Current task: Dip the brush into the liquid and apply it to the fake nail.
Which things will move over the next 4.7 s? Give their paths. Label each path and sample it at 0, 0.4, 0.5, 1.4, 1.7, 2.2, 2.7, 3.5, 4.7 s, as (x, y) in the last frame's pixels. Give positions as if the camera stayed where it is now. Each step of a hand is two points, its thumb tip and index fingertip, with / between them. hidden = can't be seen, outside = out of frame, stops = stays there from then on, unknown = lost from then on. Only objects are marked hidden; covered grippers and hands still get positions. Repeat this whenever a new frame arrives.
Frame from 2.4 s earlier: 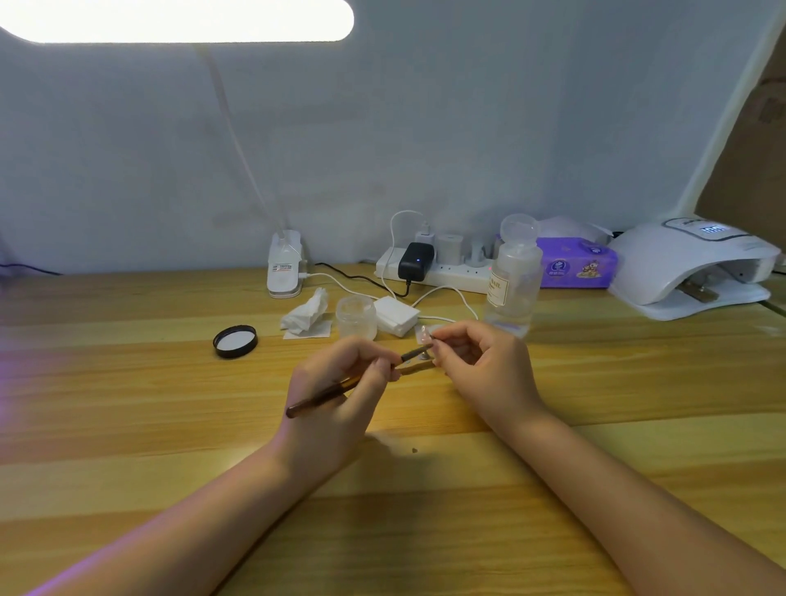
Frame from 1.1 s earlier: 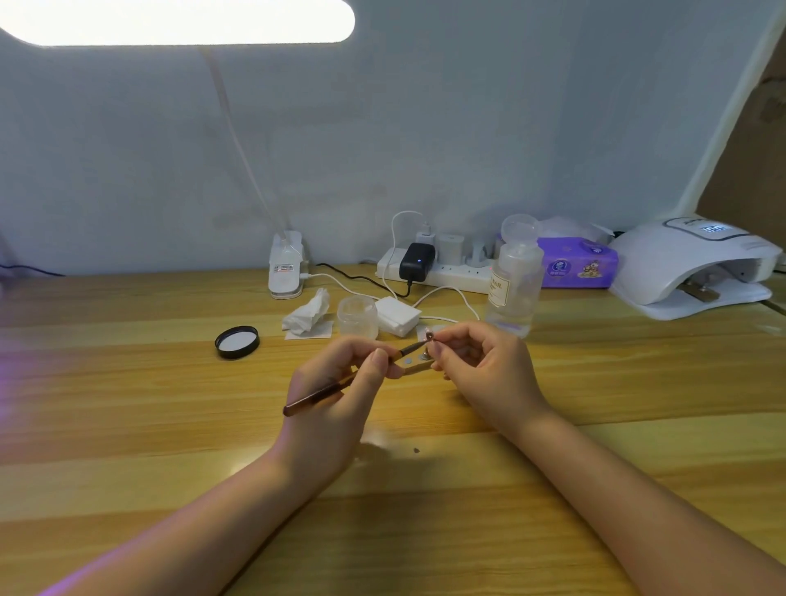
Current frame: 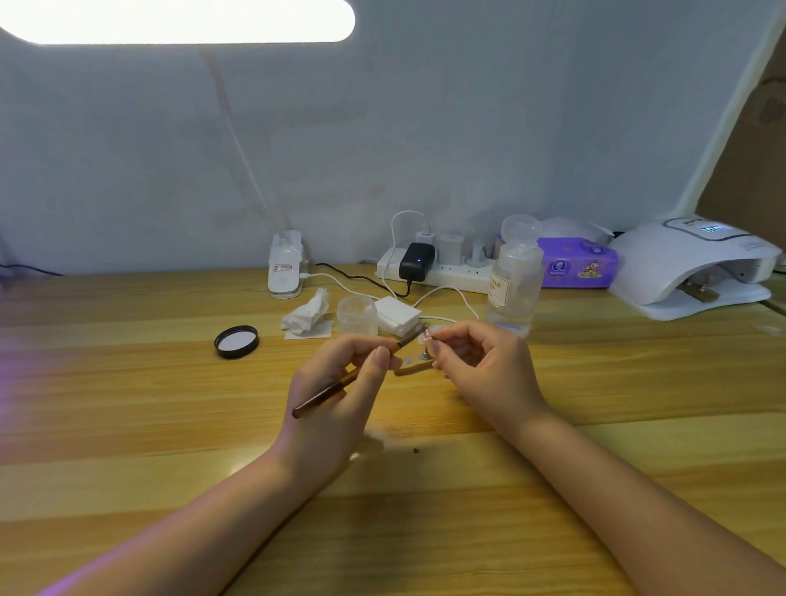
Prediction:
left hand: (388, 351)/(397, 345) (387, 348)/(396, 341) (388, 355)/(402, 354) (372, 341)/(386, 339) (378, 349)/(395, 350) (376, 349)/(393, 346) (382, 345)/(394, 343) (383, 359)/(403, 358) (388, 355)/(404, 347)

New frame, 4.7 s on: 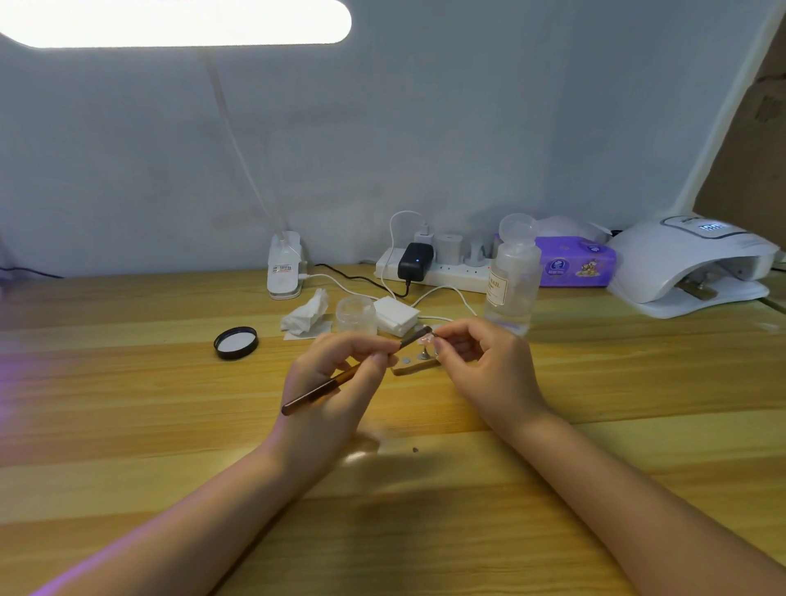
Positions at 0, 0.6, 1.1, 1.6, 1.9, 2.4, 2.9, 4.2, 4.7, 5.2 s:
brown nail brush: (355, 370) (349, 376) (349, 369) (348, 367) (369, 353) (376, 351) (379, 357) (360, 350) stops
pink fake nail on metal stand: (429, 337) (429, 332) (427, 333) (427, 339) (428, 334) (416, 355) (420, 359) (385, 354) stops
pink fake nail on metal stand: hidden hidden hidden hidden hidden (470, 327) (470, 330) (457, 344) (453, 341) (450, 339)
left hand: (386, 354)/(402, 347) (377, 351)/(397, 349) (371, 342)/(391, 345) (369, 341)/(391, 339) (398, 360)/(403, 334) (404, 368)/(406, 326) (408, 376)/(408, 332) (391, 364)/(375, 314) (386, 358)/(374, 316) (385, 356)/(375, 317)
right hand: (436, 340)/(431, 334) (436, 339)/(431, 332) (432, 343)/(429, 335) (432, 343)/(432, 337) (430, 344)/(428, 339) (416, 362)/(415, 358) (412, 366)/(413, 366) (449, 358)/(459, 344) (448, 346)/(447, 348) (450, 341)/(451, 347)

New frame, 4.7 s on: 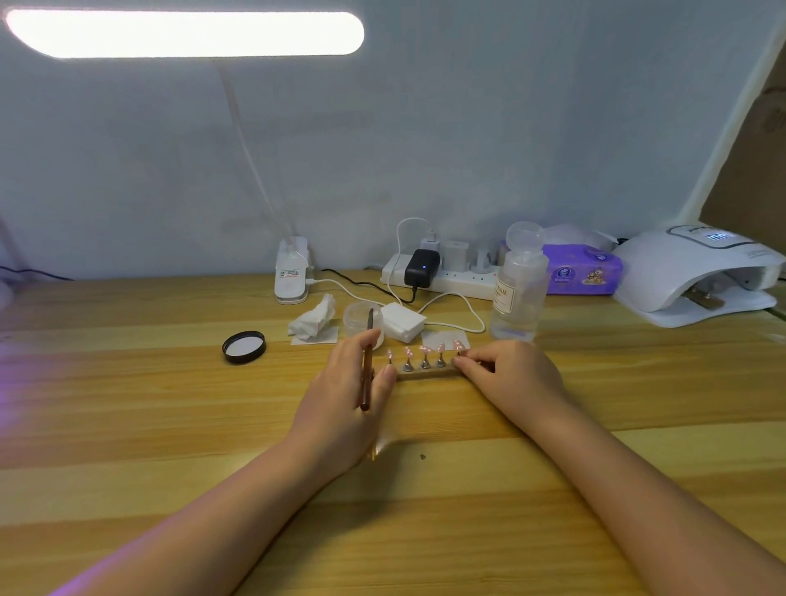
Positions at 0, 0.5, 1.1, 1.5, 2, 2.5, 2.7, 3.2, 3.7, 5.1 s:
brown nail brush: (367, 360) (363, 358) (390, 386) (386, 399) (381, 392) (375, 375) (381, 382) (375, 374) (383, 382) (389, 386)
pink fake nail on metal stand: (459, 348) (457, 346) (449, 341) (446, 339) (446, 339) (445, 338) (448, 334) (450, 332) (452, 330) (447, 339)
left hand: (394, 364)/(382, 322) (394, 363)/(384, 323) (406, 374)/(421, 345) (401, 375)/(423, 370) (391, 367)/(414, 367) (382, 354)/(406, 340) (389, 361)/(415, 352) (384, 355)/(407, 341) (393, 363)/(416, 351) (404, 372)/(423, 355)
right hand: (455, 353)/(454, 355) (457, 348)/(458, 355) (446, 345)/(446, 339) (450, 347)/(446, 341) (448, 345)/(445, 338) (445, 345)/(442, 336) (447, 344)/(445, 333) stops

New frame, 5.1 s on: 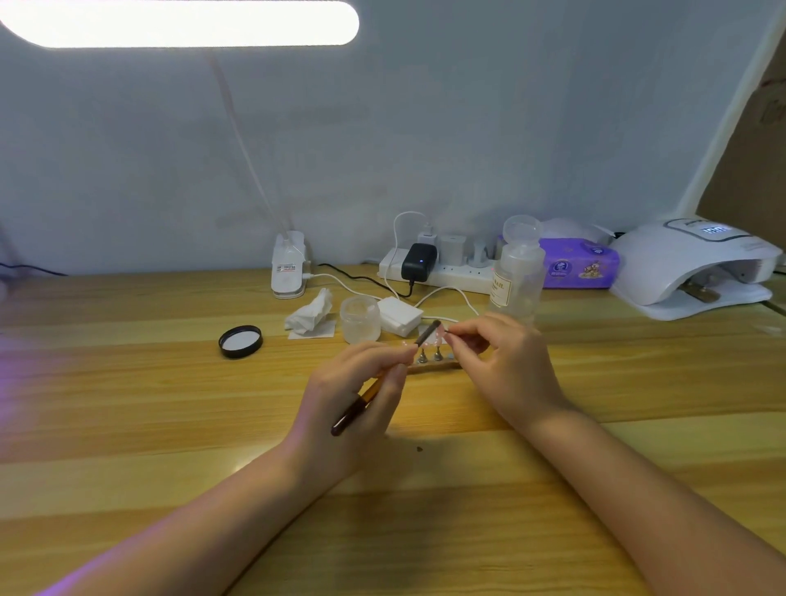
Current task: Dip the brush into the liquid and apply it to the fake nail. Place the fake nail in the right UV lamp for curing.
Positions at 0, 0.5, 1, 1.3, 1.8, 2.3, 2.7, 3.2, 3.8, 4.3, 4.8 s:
brown nail brush: (386, 379) (384, 385) (385, 387) (386, 385) (376, 387) (361, 364) (354, 360) (333, 300) (587, 332) (581, 350) (570, 349)
wooden nail holder strip: (424, 365) (424, 365) (424, 365) (424, 365) (424, 365) (418, 367) (420, 371) (493, 308) outside (756, 297) (718, 291)
pink fake nail on metal stand: (387, 349) (387, 349) (387, 349) (387, 349) (387, 349) (388, 356) (387, 352) (457, 278) hidden hidden hidden
pink fake nail on metal stand: (443, 332) (441, 332) (441, 333) (441, 331) (467, 316) (450, 345) (452, 354) (544, 299) hidden hidden hidden
left hand: (400, 365)/(419, 348) (399, 366)/(417, 360) (399, 369)/(419, 363) (401, 367)/(421, 359) (387, 362)/(409, 364) (371, 347)/(393, 338) (365, 342)/(387, 332) (352, 273)/(386, 265) (598, 324)/(620, 322) (583, 340)/(611, 338) (590, 336)/(601, 320)
right hand: (450, 339)/(446, 329) (451, 340)/(445, 332) (451, 341)/(444, 332) (450, 341)/(444, 332) (462, 321)/(464, 322) (444, 348)/(447, 350) (443, 374)/(451, 362) (529, 336)/(549, 326) outside (746, 302)/(779, 347) (720, 285)/(736, 301)

